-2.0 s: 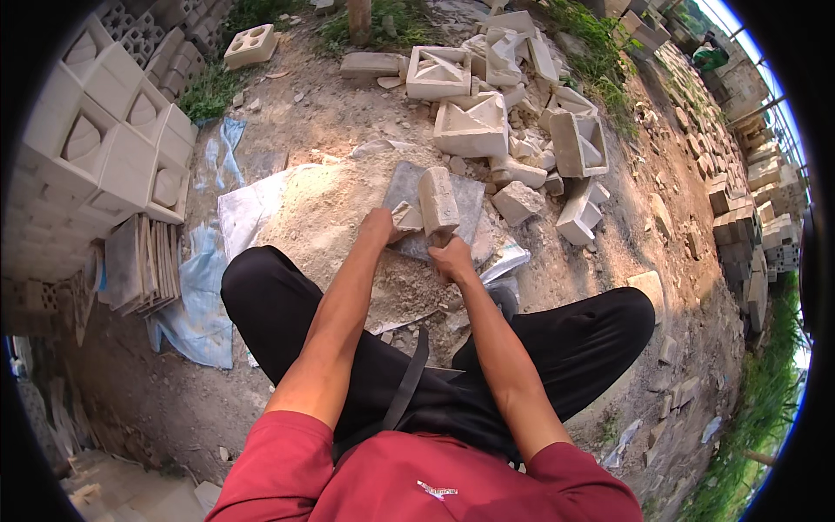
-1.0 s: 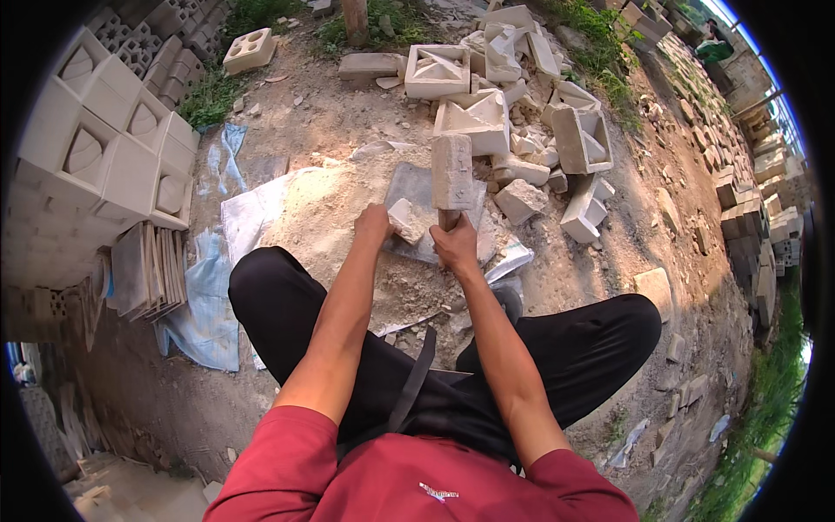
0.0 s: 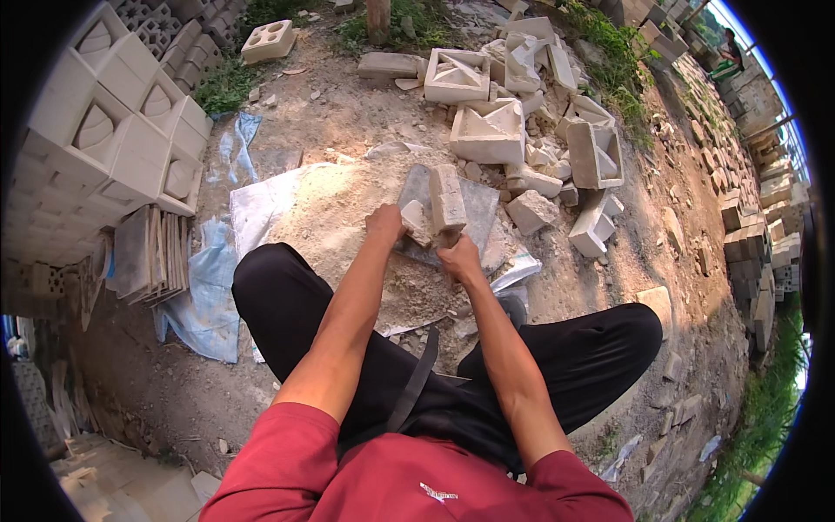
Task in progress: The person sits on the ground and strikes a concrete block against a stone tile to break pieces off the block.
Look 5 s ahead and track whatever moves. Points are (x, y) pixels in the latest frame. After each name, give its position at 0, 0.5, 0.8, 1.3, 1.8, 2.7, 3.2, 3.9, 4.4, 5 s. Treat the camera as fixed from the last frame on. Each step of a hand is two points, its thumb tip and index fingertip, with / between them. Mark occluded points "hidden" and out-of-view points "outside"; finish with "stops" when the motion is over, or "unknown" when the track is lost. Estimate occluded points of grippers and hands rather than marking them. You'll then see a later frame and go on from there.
dusty block-headed mallet: (446, 202) (452, 201) (450, 195) (450, 194) (460, 207) (456, 208) (449, 208) (462, 196) (476, 216) (501, 213)
broken concrete chunk: (416, 222) (421, 220) (423, 222) (424, 223) (420, 226) (414, 233) (412, 232) (382, 226) (387, 231) (396, 227)
left hand: (409, 232)/(393, 220) (411, 232)/(404, 207) (409, 230)/(411, 204) (409, 229)/(410, 207) (420, 243)/(421, 209) (415, 238)/(402, 215) (409, 235)/(401, 215) (417, 235)/(418, 216) (427, 233)/(431, 226) (446, 248)/(449, 245)
right hand: (438, 247)/(453, 235) (444, 243)/(458, 234) (440, 240)/(454, 228) (444, 242)/(457, 232) (452, 252)/(463, 246) (441, 250)/(452, 254) (436, 252)/(453, 246) (443, 245)/(460, 240) (460, 258)/(472, 263) (477, 250)/(483, 249)

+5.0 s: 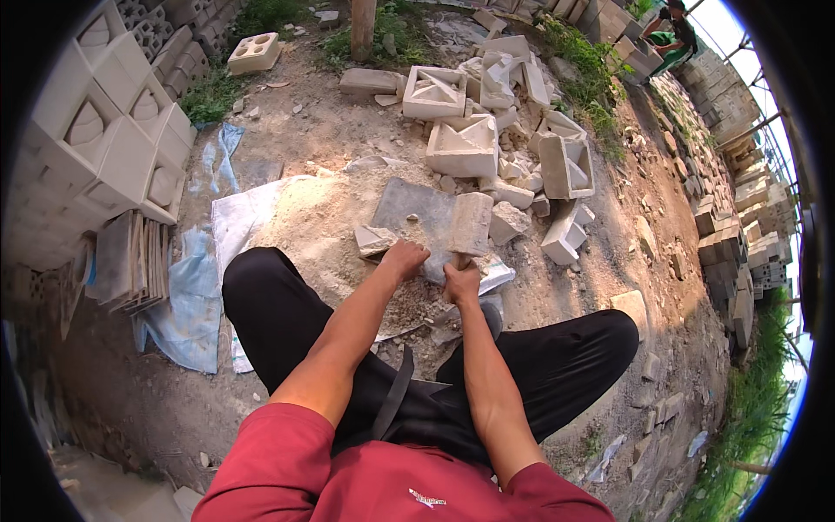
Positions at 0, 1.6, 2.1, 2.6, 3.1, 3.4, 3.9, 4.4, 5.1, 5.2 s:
dusty block-headed mallet: (470, 227) (424, 227) (424, 226) (425, 222) (417, 214) (417, 223) (426, 210) (417, 211) (412, 212) (412, 207)
left hand: (417, 262)/(420, 259) (344, 177)/(322, 156) (331, 173)/(310, 156) (335, 173)/(313, 158) stops
right hand: (447, 262)/(453, 262) (421, 261)/(437, 261) (419, 263)/(438, 258) (420, 259)/(435, 259) (410, 257)/(430, 249) (414, 264)/(435, 255) (415, 245)/(434, 248) (409, 246)/(428, 247) (409, 244)/(425, 247) (403, 241)/(419, 245)

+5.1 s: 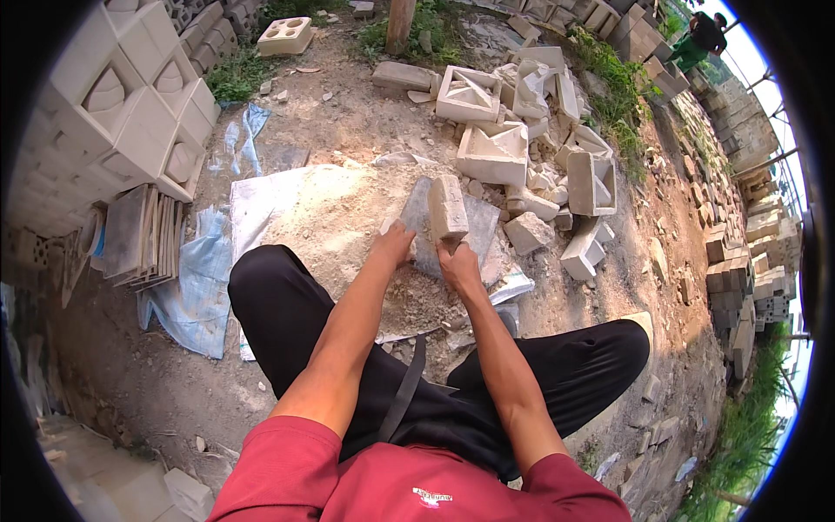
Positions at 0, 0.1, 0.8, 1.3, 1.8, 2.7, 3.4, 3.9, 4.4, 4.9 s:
dusty block-headed mallet: (447, 210) (448, 204) (450, 208) (465, 204) (447, 219) (463, 223) (466, 208) (446, 224) (456, 217) (454, 211)
broken concrete chunk: (389, 230) (390, 229) (399, 241) (405, 243) stops
left hand: (409, 256)/(415, 231) (408, 258)/(412, 231) (403, 252)/(387, 227) stops

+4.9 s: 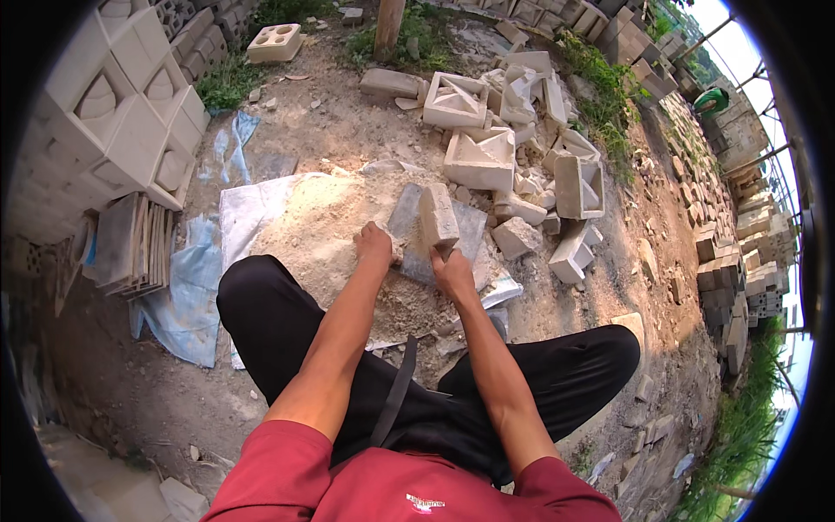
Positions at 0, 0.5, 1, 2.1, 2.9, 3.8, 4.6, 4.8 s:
dusty block-headed mallet: (438, 218) (447, 214) (445, 215) (419, 219) (429, 221) (417, 220) (427, 217) (451, 221)
left hand: (395, 260)/(373, 236) (395, 262)/(372, 235) (395, 260)/(375, 233) (392, 259)/(375, 234) (396, 259)/(381, 221) (366, 238)/(320, 218) (369, 220)/(346, 217) (386, 222)/(361, 218)
right hand: (433, 249)/(450, 255) (438, 250)/(457, 254) (435, 249)/(454, 251) (419, 255)/(438, 255) (427, 254)/(444, 254) (416, 258)/(435, 257) (426, 250)/(442, 252) (438, 255)/(457, 255)

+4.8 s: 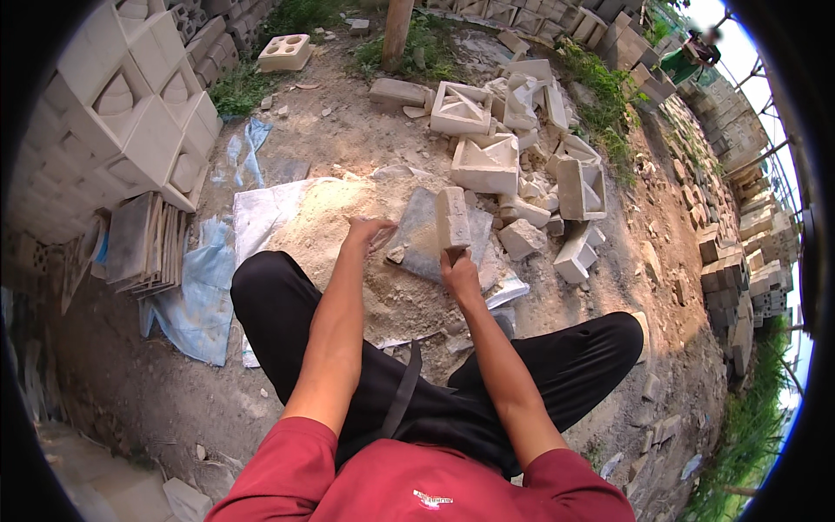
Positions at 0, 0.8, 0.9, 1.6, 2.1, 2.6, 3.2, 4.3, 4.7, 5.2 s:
broken concrete chunk: (395, 254) (395, 254) (395, 254) (395, 254) hidden hidden hidden (382, 247) (388, 241) (380, 244)
left hand: (389, 222)/(365, 219) (394, 228)/(359, 214) (393, 232)/(355, 214) (417, 224)/(383, 200) (430, 221)/(397, 200) (433, 222)/(394, 206) (407, 207)/(368, 207) (395, 230)/(351, 225) (373, 224)/(359, 227) (373, 220)/(379, 232)

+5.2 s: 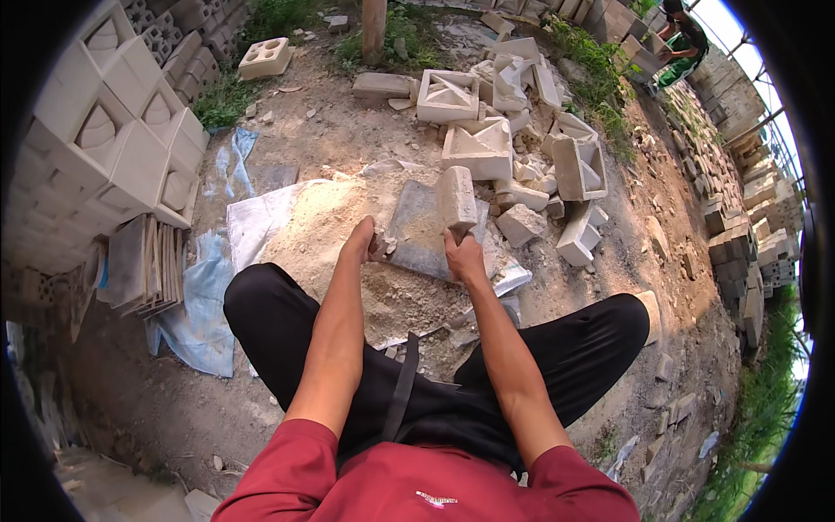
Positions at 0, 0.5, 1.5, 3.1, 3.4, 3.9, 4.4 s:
dusty block-headed mallet: (457, 201) (442, 208) (433, 205) (426, 209) (417, 217) (446, 204) (472, 223)
broken concrete chunk: (380, 244) (387, 242) (384, 237) hidden hidden (387, 234) (427, 221)
left hand: (373, 219)/(380, 231) (390, 247)/(371, 238) (393, 240)/(363, 233) (393, 236)/(364, 229) (390, 237)/(361, 230) (397, 237)/(372, 233) (432, 229)/(410, 215)
right hand: (446, 233)/(461, 238) (437, 245)/(457, 244) (430, 245)/(448, 244) (423, 247)/(442, 247) (418, 252)/(437, 253) (439, 243)/(458, 244) (460, 251)/(473, 261)

